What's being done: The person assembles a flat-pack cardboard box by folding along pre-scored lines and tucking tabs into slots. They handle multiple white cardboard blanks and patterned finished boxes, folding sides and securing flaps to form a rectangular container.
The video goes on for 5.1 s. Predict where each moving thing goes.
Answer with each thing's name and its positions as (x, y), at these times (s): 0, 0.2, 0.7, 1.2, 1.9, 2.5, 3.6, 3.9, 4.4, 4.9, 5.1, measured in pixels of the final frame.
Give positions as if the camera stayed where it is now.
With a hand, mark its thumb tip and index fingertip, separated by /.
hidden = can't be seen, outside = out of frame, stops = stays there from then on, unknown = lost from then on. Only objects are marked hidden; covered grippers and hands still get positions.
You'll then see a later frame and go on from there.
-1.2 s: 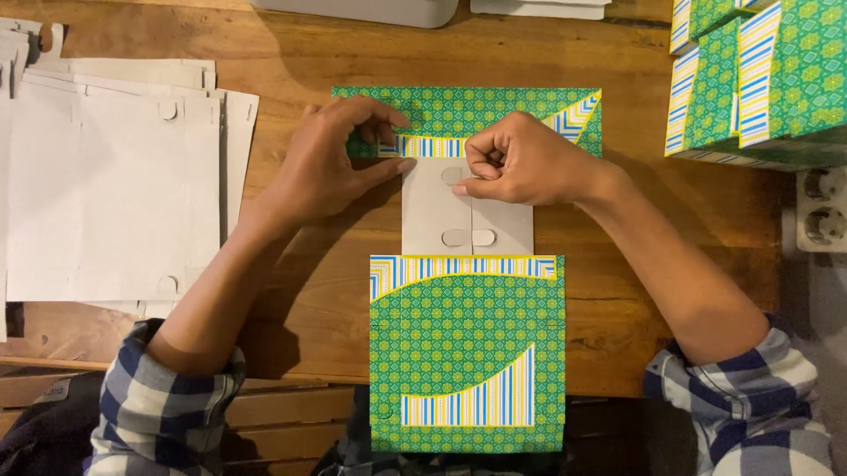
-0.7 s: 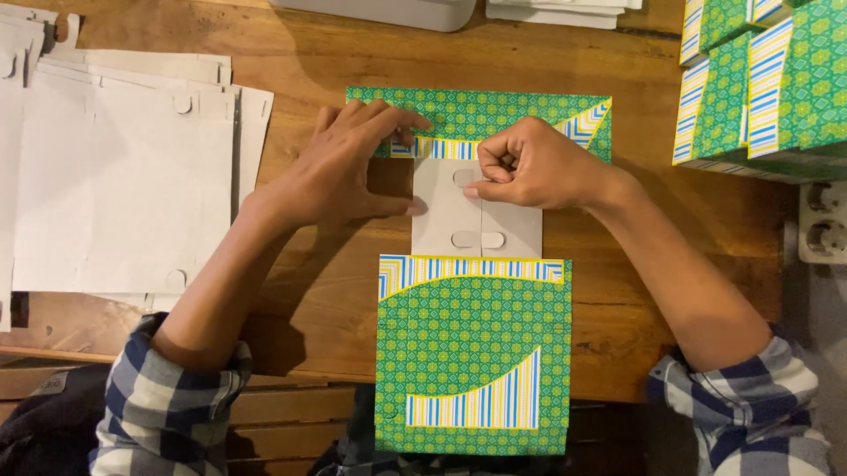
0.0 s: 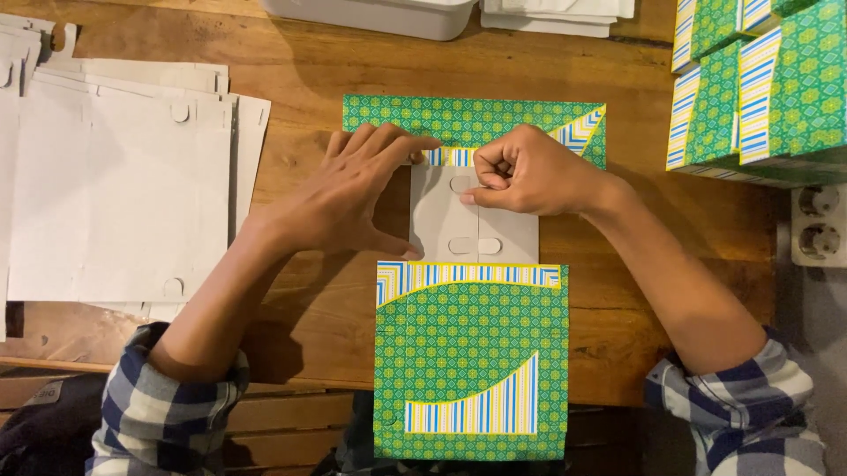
green patterned cardboard box blank with white inside: (472, 268) (472, 269) (474, 269) (473, 270) (473, 271) (474, 273) (472, 278) (473, 282) (477, 289) stops
left hand: (412, 265)/(434, 151) (410, 241)/(430, 141) (413, 182)/(429, 132) (415, 214)/(430, 142) (409, 260)/(433, 152) (421, 202)/(429, 142) (428, 243)/(430, 169) (434, 236)/(422, 162) (401, 206)/(397, 168) (345, 205)/(344, 143) (224, 217)/(189, 151)
right hand: (472, 196)/(504, 196) (470, 196)/(505, 196) (473, 197)/(504, 196) (472, 197)/(504, 197) (472, 198)/(504, 198) (472, 197)/(504, 197) (476, 243)/(468, 227) (491, 214)/(472, 170) (508, 232)/(525, 215) (636, 219)/(637, 139) (752, 208)/outside

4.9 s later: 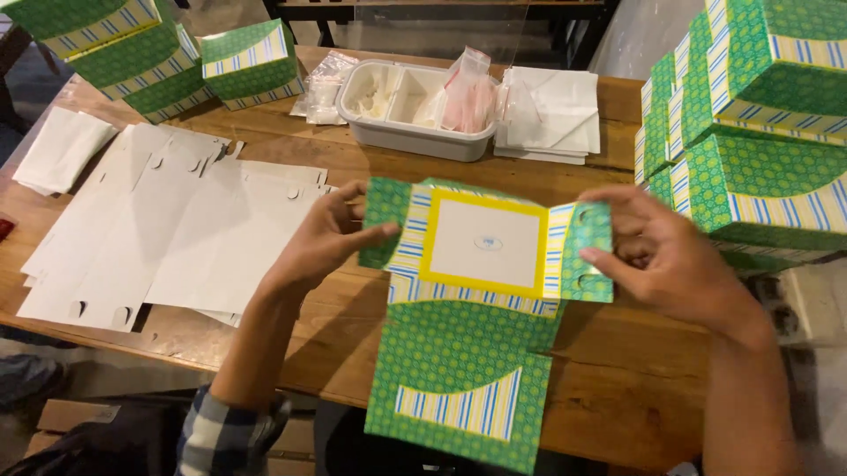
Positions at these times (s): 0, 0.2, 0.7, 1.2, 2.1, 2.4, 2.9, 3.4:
green patterned cardboard box blank with white inside: (472, 304) (465, 267) (473, 348) (454, 320) (481, 337) (481, 326) (481, 317) (481, 311)
left hand: (394, 232)/(398, 201) (343, 206)/(334, 178) (335, 422)/(364, 421) (431, 384)/(458, 328) outside/(550, 415) (500, 404)/(514, 314) (529, 369)/(534, 273) (535, 368)/(541, 271)
right hand: (583, 257)/(577, 207) (628, 233)/(663, 138) (608, 331)/(602, 308) (550, 334)/(534, 308) (550, 269)/(547, 236) (610, 352)/(624, 325) (604, 365)/(610, 345) (599, 360)/(614, 336)

